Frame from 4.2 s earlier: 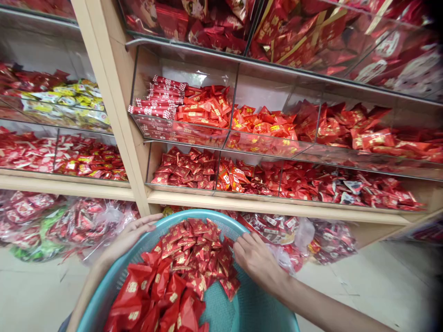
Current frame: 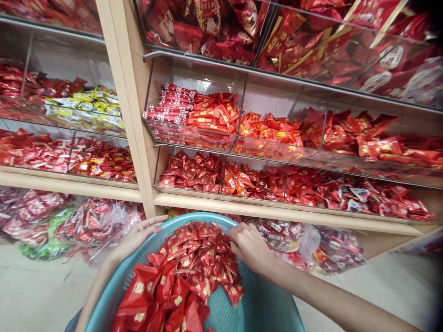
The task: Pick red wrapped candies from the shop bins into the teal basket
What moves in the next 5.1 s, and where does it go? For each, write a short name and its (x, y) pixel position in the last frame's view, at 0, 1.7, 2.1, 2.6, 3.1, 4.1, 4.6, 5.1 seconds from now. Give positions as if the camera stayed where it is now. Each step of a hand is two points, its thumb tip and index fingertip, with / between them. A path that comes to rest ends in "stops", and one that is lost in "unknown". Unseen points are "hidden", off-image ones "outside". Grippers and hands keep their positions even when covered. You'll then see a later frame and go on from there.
handful of red and gold candies: hidden hidden (212, 170) (200, 187) (220, 220) (215, 229) (215, 226) hidden

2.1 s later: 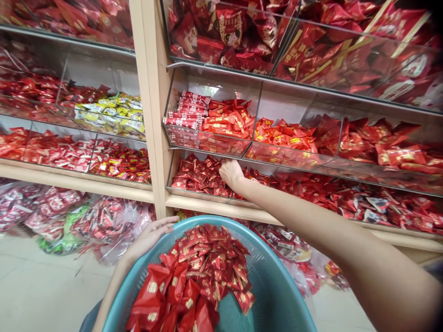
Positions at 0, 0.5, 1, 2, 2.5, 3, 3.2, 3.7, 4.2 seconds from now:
handful of red and gold candies: (223, 173) (213, 190) (232, 223) (227, 232) (227, 230) hidden hidden hidden hidden
right hand: (224, 170)/(222, 172) (225, 190)/(226, 192) (240, 219)/(235, 220) (227, 240)/(227, 234) (226, 237)/(223, 227) (213, 181)/(213, 182) (207, 177)/(208, 178) (204, 176)/(204, 177) (210, 170)/(210, 172)

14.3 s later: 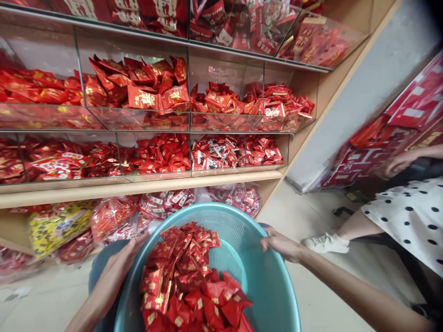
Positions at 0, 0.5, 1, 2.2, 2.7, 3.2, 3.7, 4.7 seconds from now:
teal plastic basket: (209, 286) (204, 272) (202, 246) (199, 239) (199, 235) (198, 230) (202, 228) (197, 236)
red and white wrapped candy: hidden hidden hidden hidden hidden hidden (229, 154) (226, 166)
right hand: (263, 248)/(257, 243) (246, 218)/(244, 215) (239, 214)/(235, 209) (196, 213)/(205, 217) (193, 212)/(195, 211) (194, 208)/(192, 206) (229, 153)/(232, 158) (233, 161)/(234, 166)

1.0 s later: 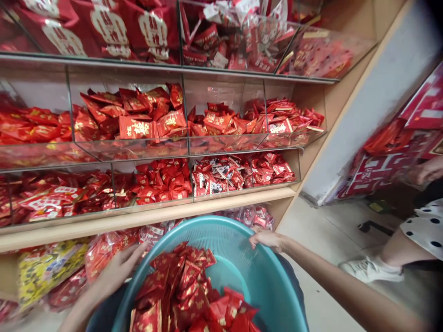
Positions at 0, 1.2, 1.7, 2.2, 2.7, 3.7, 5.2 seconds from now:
teal plastic basket: (211, 297) (206, 285) (207, 281) (204, 273) (209, 270) (205, 281) (205, 270)
red and white wrapped candy: hidden hidden hidden hidden (235, 177) (233, 193) (217, 256)
left hand: (149, 248)/(152, 253) (178, 227)/(179, 237) (177, 225)/(178, 237) (177, 226)/(179, 237) (179, 224)/(180, 235) (176, 226)/(179, 234) (174, 226)/(176, 238)
right hand: (253, 246)/(247, 240) (202, 247)/(212, 249) (198, 246)/(201, 241) (199, 242)/(197, 237) (235, 176)/(239, 181) (240, 186)/(242, 192) (235, 178)/(231, 176)

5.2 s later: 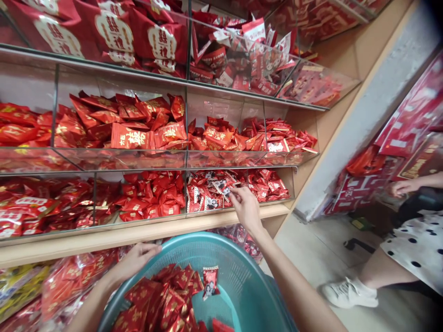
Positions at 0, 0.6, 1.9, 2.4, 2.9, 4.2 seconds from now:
teal plastic basket: (195, 304) (193, 304) (191, 325) (193, 318) (192, 307) (194, 320)
small bunch of red and white candies: hidden (225, 195) (207, 270) (201, 264) stops
right hand: (233, 195)/(229, 192) (226, 196)/(222, 194) (219, 263)/(217, 266) (212, 255)/(209, 256) (215, 249)/(213, 251) (228, 212)/(231, 222)

